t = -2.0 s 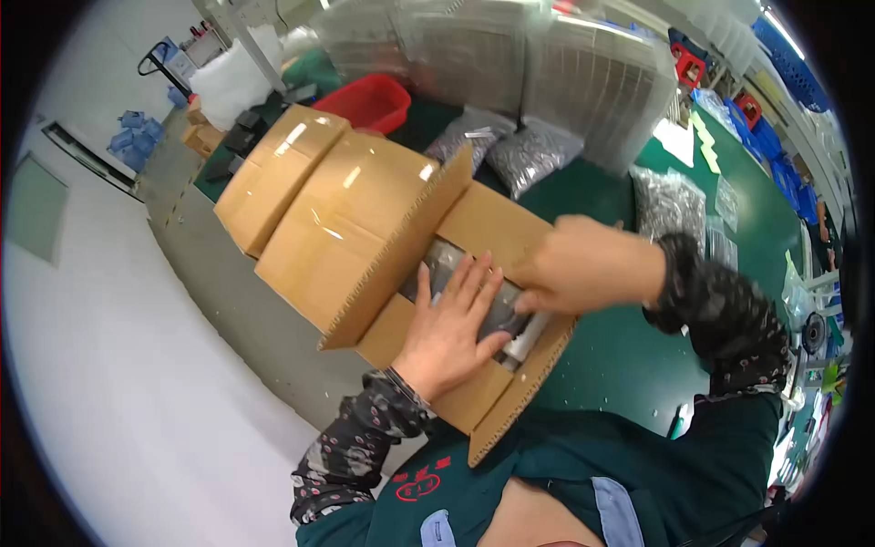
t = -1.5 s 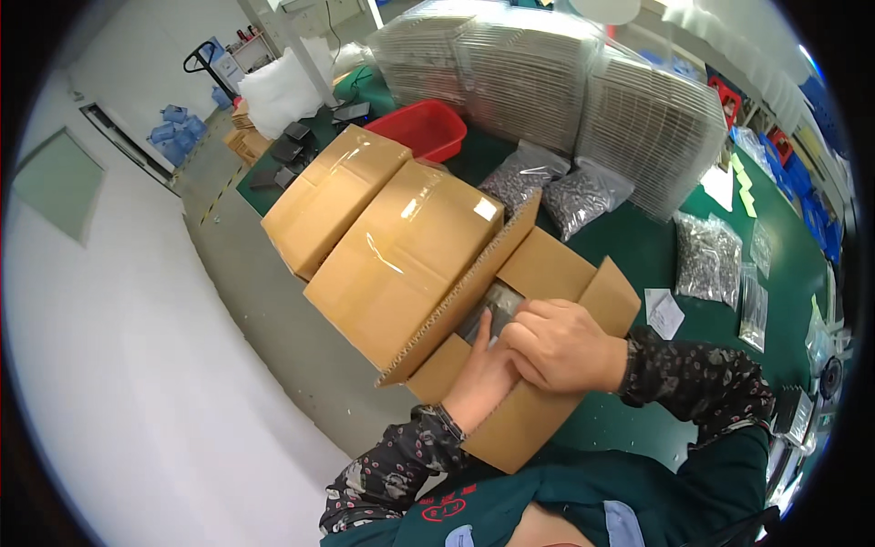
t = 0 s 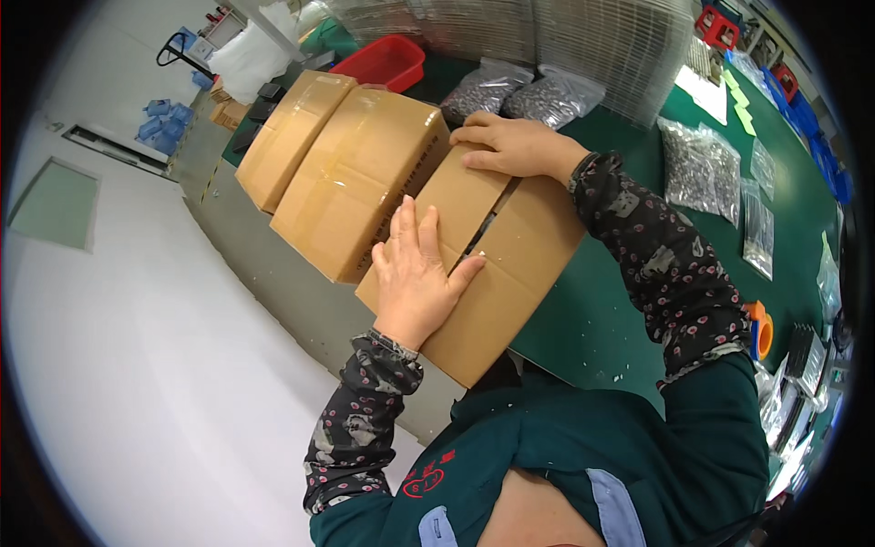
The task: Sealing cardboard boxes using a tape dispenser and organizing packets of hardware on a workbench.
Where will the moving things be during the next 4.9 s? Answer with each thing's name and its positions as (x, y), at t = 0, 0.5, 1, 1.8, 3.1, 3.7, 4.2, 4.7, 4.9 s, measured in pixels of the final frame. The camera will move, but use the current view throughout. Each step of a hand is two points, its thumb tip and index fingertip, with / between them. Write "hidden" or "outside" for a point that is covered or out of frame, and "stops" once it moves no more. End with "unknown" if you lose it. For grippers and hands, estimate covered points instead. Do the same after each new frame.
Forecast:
brown cardboard box: (476, 253) (500, 304) (500, 322) (495, 313) (464, 309) (480, 324) (480, 325) (466, 302) (464, 303)
left hand: (476, 261)/(428, 211) (499, 325)/(501, 241) (516, 335)/(477, 225) (474, 264)/(461, 222) (445, 262)/(439, 220) (472, 281)/(457, 234) (517, 278)/(496, 221) (484, 259)/(469, 216) (485, 268)/(471, 221)
right hand: (466, 161)/(457, 140) (570, 264)/(586, 211) (573, 282)/(577, 219) (638, 386)/(641, 378) (641, 278)/(645, 227) (578, 309)/(585, 228) (555, 308)/(560, 236) (739, 326)/(763, 316) (740, 339)/(755, 320)

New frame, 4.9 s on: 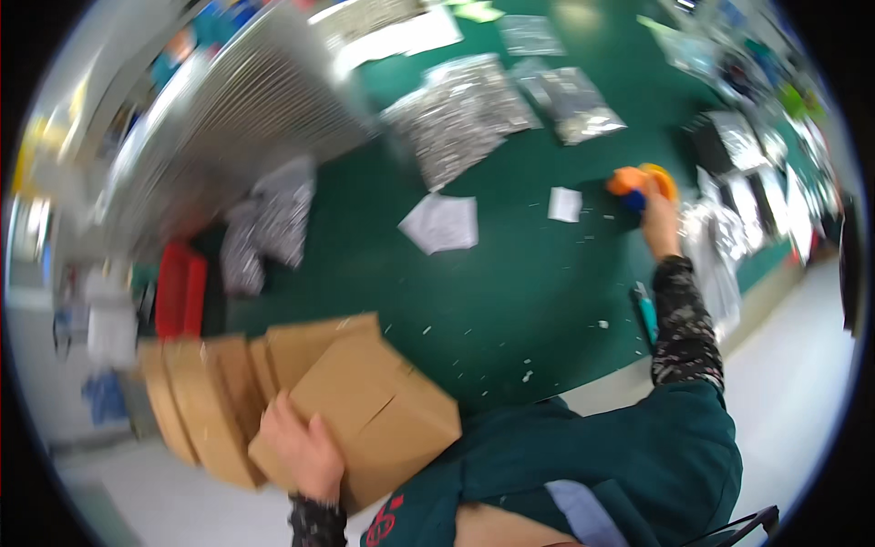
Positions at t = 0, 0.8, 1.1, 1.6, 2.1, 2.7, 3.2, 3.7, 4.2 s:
brown cardboard box: (362, 417) (404, 398) (397, 400) (386, 397) (379, 391) stops
orange and blue tape dispenser: (643, 187) (281, 307) (324, 427) (373, 441) (376, 421) (385, 417) (367, 434) (334, 457) (337, 451)
left hand: (319, 422)/(284, 397) (341, 398)/(301, 379) (333, 397)/(307, 382) (319, 436)/(300, 411) (293, 453)/(334, 460) (297, 454)/(328, 464) (311, 462)/(324, 462) (288, 480)/(311, 487) (338, 443)/(351, 448)
right hand: (650, 208)/(651, 179) (303, 332)/(246, 266) (369, 453)/(260, 416) (417, 450)/(317, 456) (426, 433)/(318, 438) (430, 432)/(324, 432) (413, 452)/(310, 448) (362, 480)/(294, 461) (365, 481)/(299, 457)

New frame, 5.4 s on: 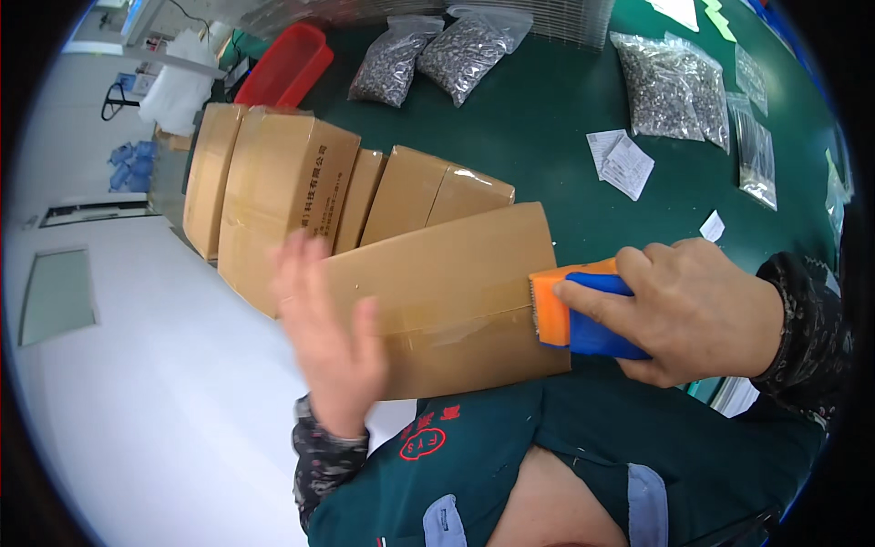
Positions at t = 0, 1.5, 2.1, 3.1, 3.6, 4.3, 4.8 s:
brown cardboard box: (444, 301) (463, 277) (417, 253) (429, 265) (446, 284) (430, 277) (411, 283)
orange and blue tape dispenser: (588, 309) (631, 260) (632, 258) (590, 304) (580, 301) (584, 341) (554, 306)
left hand: (362, 302)/(315, 241) (553, 359)/(583, 312) (546, 255)/(521, 219) (427, 104)/(419, 107) (419, 154)/(403, 125) (348, 225)/(332, 192) (336, 287)/(324, 276)
right hand: (633, 350)/(581, 290) (637, 287)/(640, 244) (641, 300)/(648, 235) (586, 357)/(616, 283) (580, 345)/(606, 286) (570, 357)/(577, 305) (525, 295)/(527, 271)

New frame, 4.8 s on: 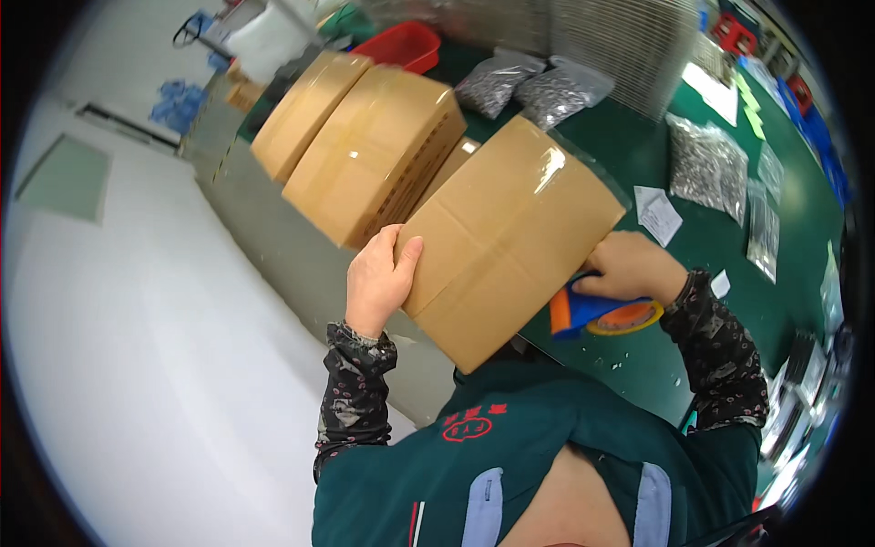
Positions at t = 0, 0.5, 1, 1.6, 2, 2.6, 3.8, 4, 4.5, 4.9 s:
brown cardboard box: (506, 243) (477, 251) (477, 251) (495, 258) (500, 244) stops
orange and blue tape dispenser: (602, 308) (623, 265) (376, 292) (387, 284) (411, 274) (399, 286) (561, 416) (564, 420) (538, 406) (611, 318)
left hand: (416, 240)/(400, 232) (364, 336)/(397, 320) (401, 318)/(438, 319) (459, 314)/(459, 319) (425, 327)/(428, 335) (430, 300)/(461, 320) (366, 259)/(366, 269) (385, 259)/(382, 267) (394, 254)/(388, 276) (365, 272)/(369, 297)
right hand: (581, 291)/(582, 275) (688, 359)/(651, 144) (435, 318)/(381, 251) (441, 321)/(387, 244) (452, 322)/(408, 233) (444, 315)/(402, 228) (570, 455)/(574, 397) (572, 462)/(578, 402) (542, 422)/(548, 364) (600, 353)/(612, 310)

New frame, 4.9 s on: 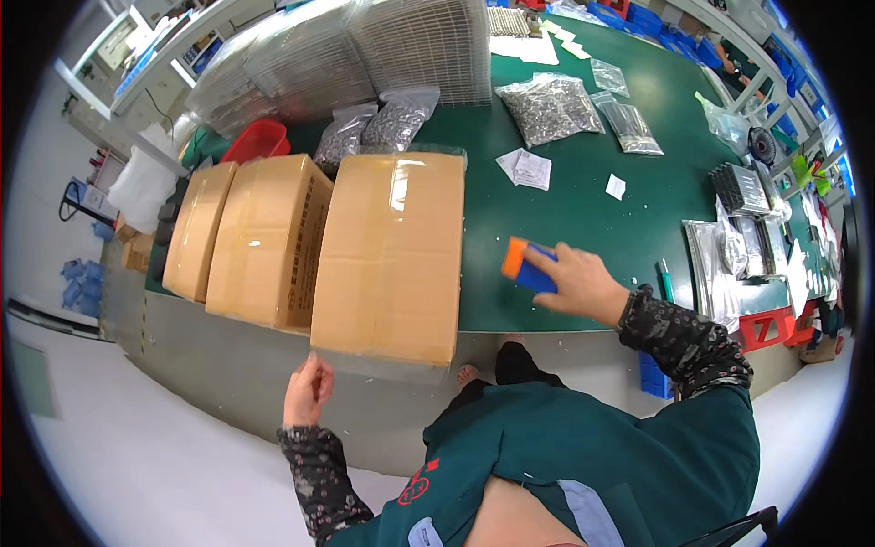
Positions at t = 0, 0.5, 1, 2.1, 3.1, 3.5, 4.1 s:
brown cardboard box: (392, 260) (392, 260) (394, 275) (402, 282) (384, 264) (387, 268) (402, 258)
orange and blue tape dispenser: (533, 267) (569, 222) stops
left hand: (307, 355)/(322, 377) (323, 227)/(309, 220) (349, 177)/(352, 183) (325, 154)/(331, 177) (307, 343)/(319, 336) (323, 331)/(333, 330) (354, 333)/(343, 330)
right hand: (545, 302)/(530, 261) (487, 222)/(488, 189) (423, 177)/(409, 192) (409, 147)/(382, 167) (463, 358)/(428, 354) (452, 352)/(427, 360) (475, 391)/(443, 394)

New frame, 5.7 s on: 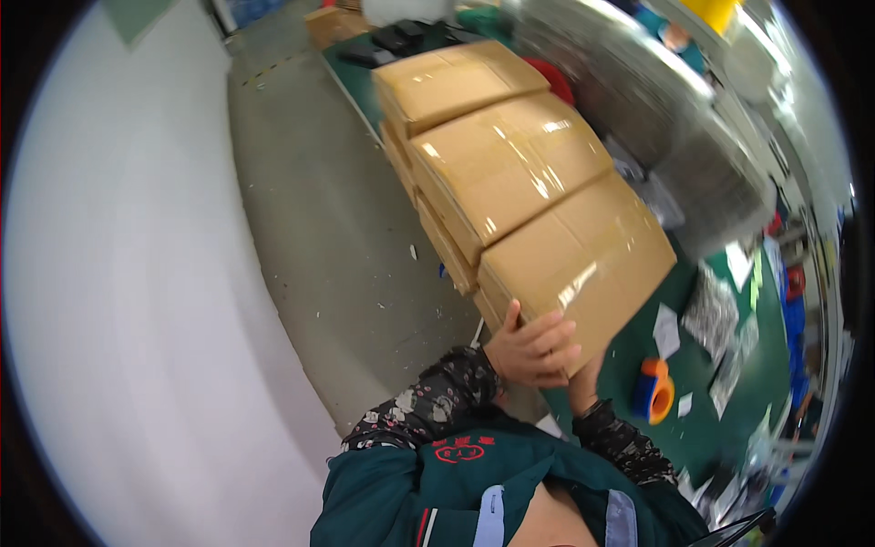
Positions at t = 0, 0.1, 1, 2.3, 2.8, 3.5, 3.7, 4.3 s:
orange and blue tape dispenser: (655, 391) (655, 391) (655, 391) (642, 389) (544, 472) (414, 513) (422, 501) (406, 512)
small white paper slip: (685, 405) (685, 405) (685, 405) (677, 386) (711, 421) stops
left hand: (563, 386)/(574, 352) (549, 378)/(558, 346) (521, 441)/(539, 434) (608, 411)/(625, 399) (510, 498)/(517, 484) (412, 528)/(399, 519) (422, 515)/(408, 509) (412, 526)/(396, 519)
right hand: (619, 332)/(601, 308) (543, 394)/(561, 369) (545, 477)/(578, 459) (671, 381)/(678, 379) (657, 412)/(681, 398) (575, 434)/(585, 399) (593, 412)/(613, 380) (546, 354)/(570, 320)

